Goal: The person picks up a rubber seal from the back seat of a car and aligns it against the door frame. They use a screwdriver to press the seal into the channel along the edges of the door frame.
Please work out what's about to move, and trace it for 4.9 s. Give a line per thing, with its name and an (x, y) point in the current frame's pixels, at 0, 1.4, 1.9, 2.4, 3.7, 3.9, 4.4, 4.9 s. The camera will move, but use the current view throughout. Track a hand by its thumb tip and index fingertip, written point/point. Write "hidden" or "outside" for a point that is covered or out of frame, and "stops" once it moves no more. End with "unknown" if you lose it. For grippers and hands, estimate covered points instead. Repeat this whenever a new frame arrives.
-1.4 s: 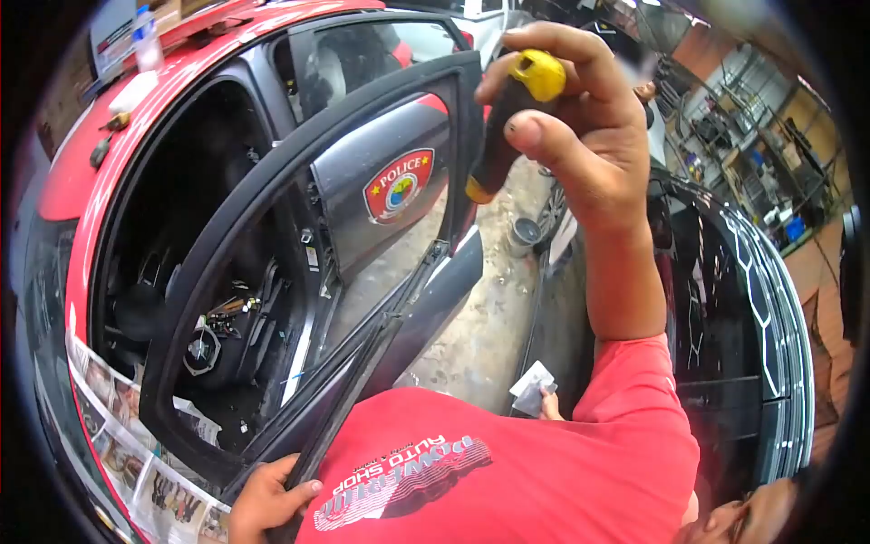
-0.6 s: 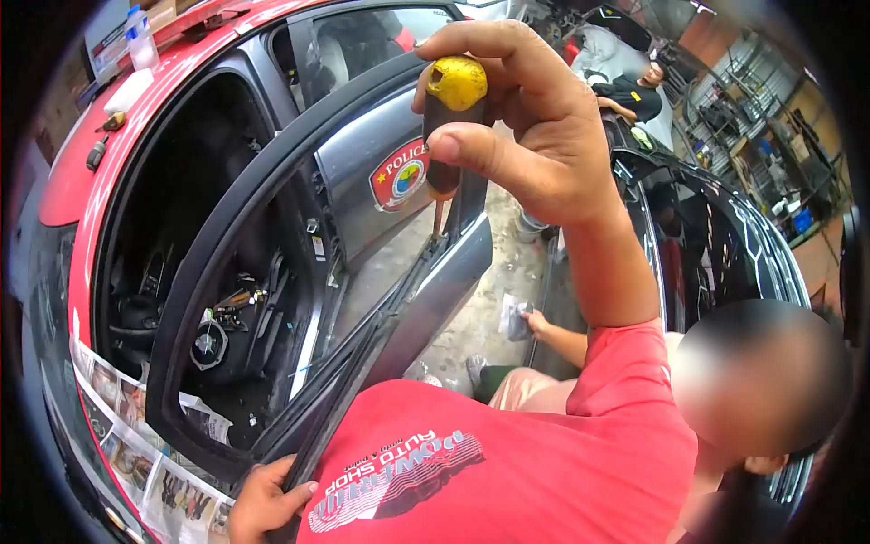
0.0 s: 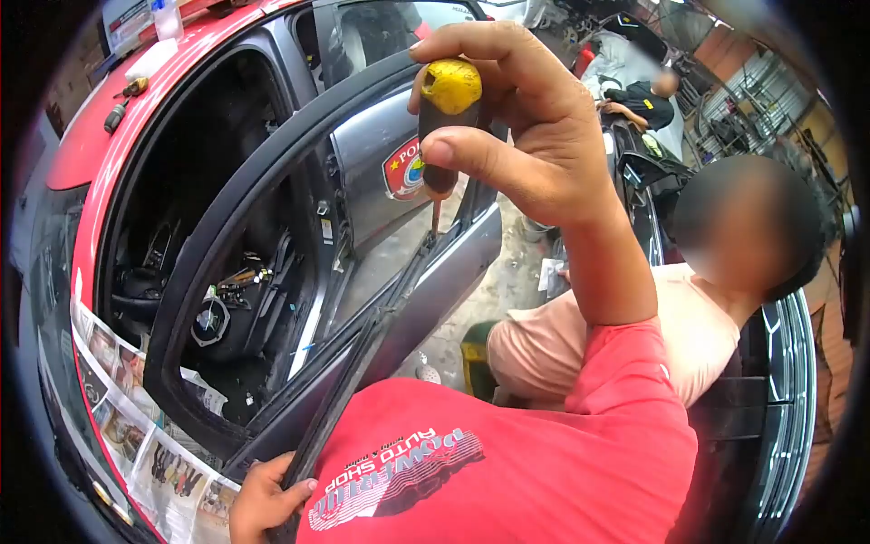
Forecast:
yellow and black screwdriver: (446, 129) (554, 237) (545, 267) (553, 261) (562, 259) (578, 265) (549, 256) (536, 242)
long black rubber seal strip: (336, 398) (393, 422) (407, 444) (423, 440) (428, 427) stops
left hand: (315, 481)/(313, 463) (345, 497)/(350, 477) (365, 513)/(367, 501) (395, 509)/(391, 499) (396, 493)/(391, 488) stops
right hand: (428, 152)/(417, 57) (569, 204)/(529, 180) (561, 238)/(540, 232) (566, 235)/(537, 235) (569, 226)/(549, 242) (595, 234)/(550, 234) (555, 230)/(531, 239) (555, 248)/(519, 250)

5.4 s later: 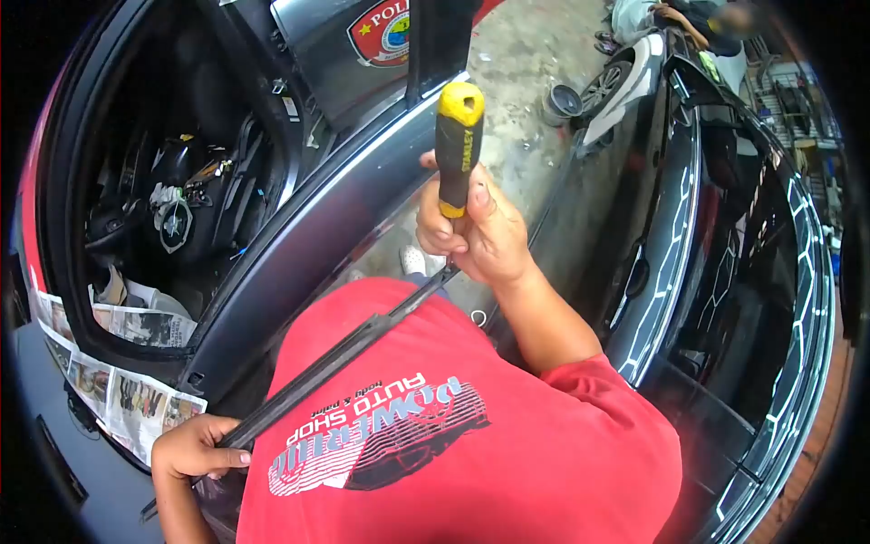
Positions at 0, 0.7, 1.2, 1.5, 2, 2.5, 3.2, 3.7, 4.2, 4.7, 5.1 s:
yellow and black screwdriver: (457, 156) (439, 148) (409, 163) (421, 157) (442, 146) (420, 141) (424, 136) (395, 135) (365, 129) (382, 82) (409, 66)
long black rubber seal strip: (306, 381) (308, 380) (308, 383) (309, 382) (313, 380) (313, 379) (311, 391) (307, 397) (305, 401) (315, 384) (319, 383)
left hand: (250, 462)/(256, 452) (253, 464)/(260, 453) (256, 467)/(262, 455) (257, 467)/(263, 456) (260, 465)/(267, 454) (258, 463)/(263, 456) (259, 470)/(268, 458) (259, 474)/(270, 459) (263, 480)/(270, 473) (271, 481)/(275, 475) (270, 478)/(274, 473)
right hand: (482, 182)/(427, 182) (469, 181)/(411, 189) (445, 206)/(390, 205) (439, 231)/(400, 215) (456, 219)/(437, 217) (450, 232)/(415, 229) (434, 220)/(412, 225) (414, 236)/(375, 218) (390, 231)/(379, 228) (403, 194)/(359, 191) (423, 153)/(391, 152)

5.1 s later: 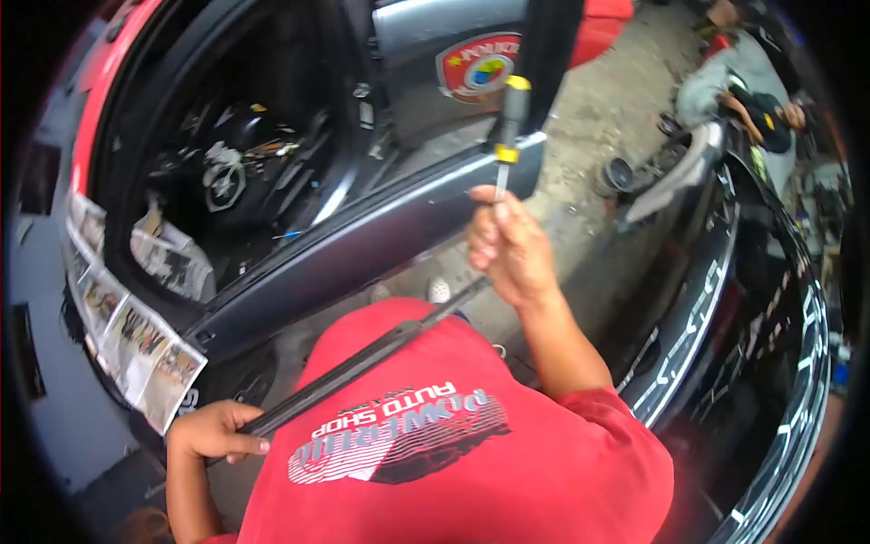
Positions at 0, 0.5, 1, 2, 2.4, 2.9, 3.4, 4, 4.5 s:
yellow and black screwdriver: (511, 125) (422, 122) (260, 208) (232, 293) (196, 316) (123, 386) (98, 448) (106, 427) (107, 425)
long black rubber seal strip: (333, 378) (143, 338) hidden (84, 239) (91, 250) stops
left hand: (268, 450)/(271, 447) (165, 478)/(164, 443) unknown
right hand: (504, 204)/(476, 194) (450, 204)/(428, 202) (300, 271)/(294, 270) (256, 352)/(255, 344) (219, 362)/(221, 356) (152, 392)/(151, 390) (45, 306)/(48, 311) (94, 71)/(99, 59) (91, 77)/(100, 59)

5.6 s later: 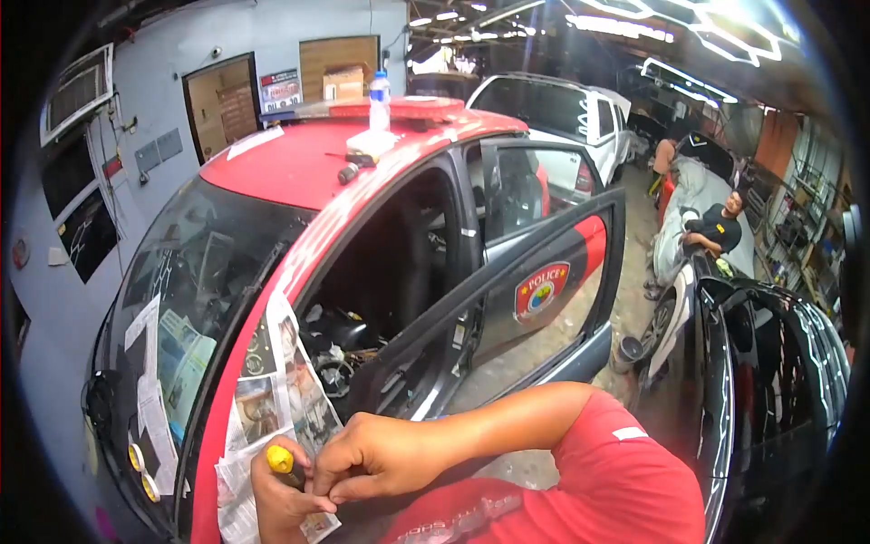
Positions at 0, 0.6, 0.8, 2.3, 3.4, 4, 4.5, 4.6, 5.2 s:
yellow and black screwdriver: (287, 469) (336, 464) (298, 466) (429, 414) (482, 423) (625, 407) (665, 403) (665, 402) (651, 389)
long black rubber seal strip: (221, 360) (221, 360) (221, 360) (221, 360) hidden (536, 365) (542, 363) (542, 362) (532, 368)
left hand: (336, 507)/(298, 458) (375, 502)/(347, 453) (305, 501)/(308, 450) (289, 425)/(251, 386) (133, 341)/(131, 316) (557, 395)/(574, 368) (576, 374)/(586, 356) (576, 375)/(586, 356) (563, 379)/(573, 362)
right hand: (340, 497)/(331, 496) (400, 472)/(405, 473) (430, 438)/(438, 447) (425, 455)/(421, 436) (491, 444)/(481, 439) (626, 425)/(622, 424) (663, 417)/(661, 418) (662, 416)/(661, 416) (650, 404)/(647, 405)

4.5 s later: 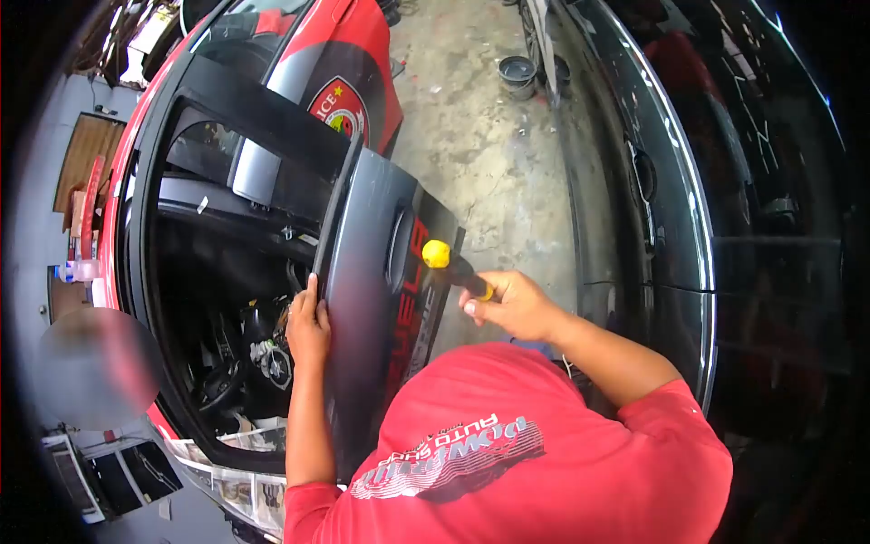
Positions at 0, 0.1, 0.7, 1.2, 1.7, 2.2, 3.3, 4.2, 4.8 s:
yellow and black screwdriver: (462, 273) (461, 269) (414, 270) (330, 340) (376, 313) (361, 268) (315, 441) (315, 479) (317, 476)
long black rubber seal strip: (317, 279) (316, 277) (310, 290) (301, 297) (299, 292) (277, 324) (276, 429) stops
left hand: (320, 304)/(312, 275) (321, 304)/(312, 275) (321, 311)/(312, 287) (317, 314)/(310, 285) (318, 307)/(309, 280) (338, 325)/(306, 302) (321, 444)/(289, 433) (322, 477)/(294, 469) (323, 472)/(297, 466)
right hand: (465, 309)/(463, 309) (464, 304)/(463, 304) (421, 303)/(420, 303) (359, 351)/(360, 337) (400, 333)/(397, 321) (391, 296)/(383, 282) (242, 385)/(257, 388) (304, 439)/(294, 441) (300, 438)/(293, 439)

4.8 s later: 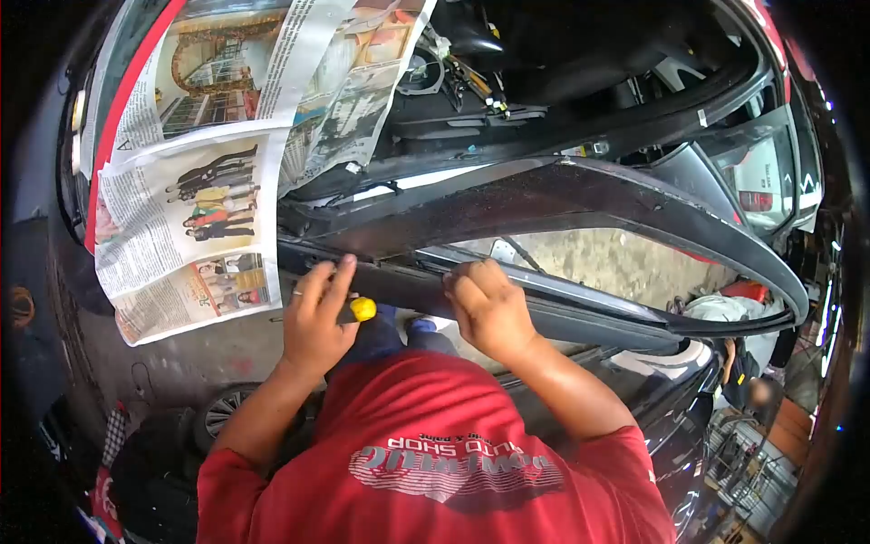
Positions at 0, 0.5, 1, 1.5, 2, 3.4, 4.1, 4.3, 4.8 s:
yellow and black screwdriver: (348, 313) (351, 302) (354, 304) (369, 329) (439, 344) (561, 360) (630, 374) (623, 371) (649, 432)
long black rubber seal strip: (517, 292) (513, 283) (521, 289) (539, 284) (576, 290) (548, 242) (599, 280) (595, 279) (573, 287)
left hand: (348, 308)/(350, 257) (352, 304)/(337, 244) (349, 314)/(341, 254) (366, 329)/(379, 276) (433, 344)/(467, 298) (551, 367)/(585, 328) (622, 377)/(651, 353) (615, 374)/(647, 349) (637, 438)/(673, 408)
right hand: (458, 297)/(455, 284) (458, 290)/(455, 276) (432, 291)/(465, 309) (619, 293)/(609, 317) (710, 330)/(693, 343) (718, 331)/(708, 309) (688, 347)/(680, 342) (686, 343)/(678, 340) (637, 428)/(637, 404)

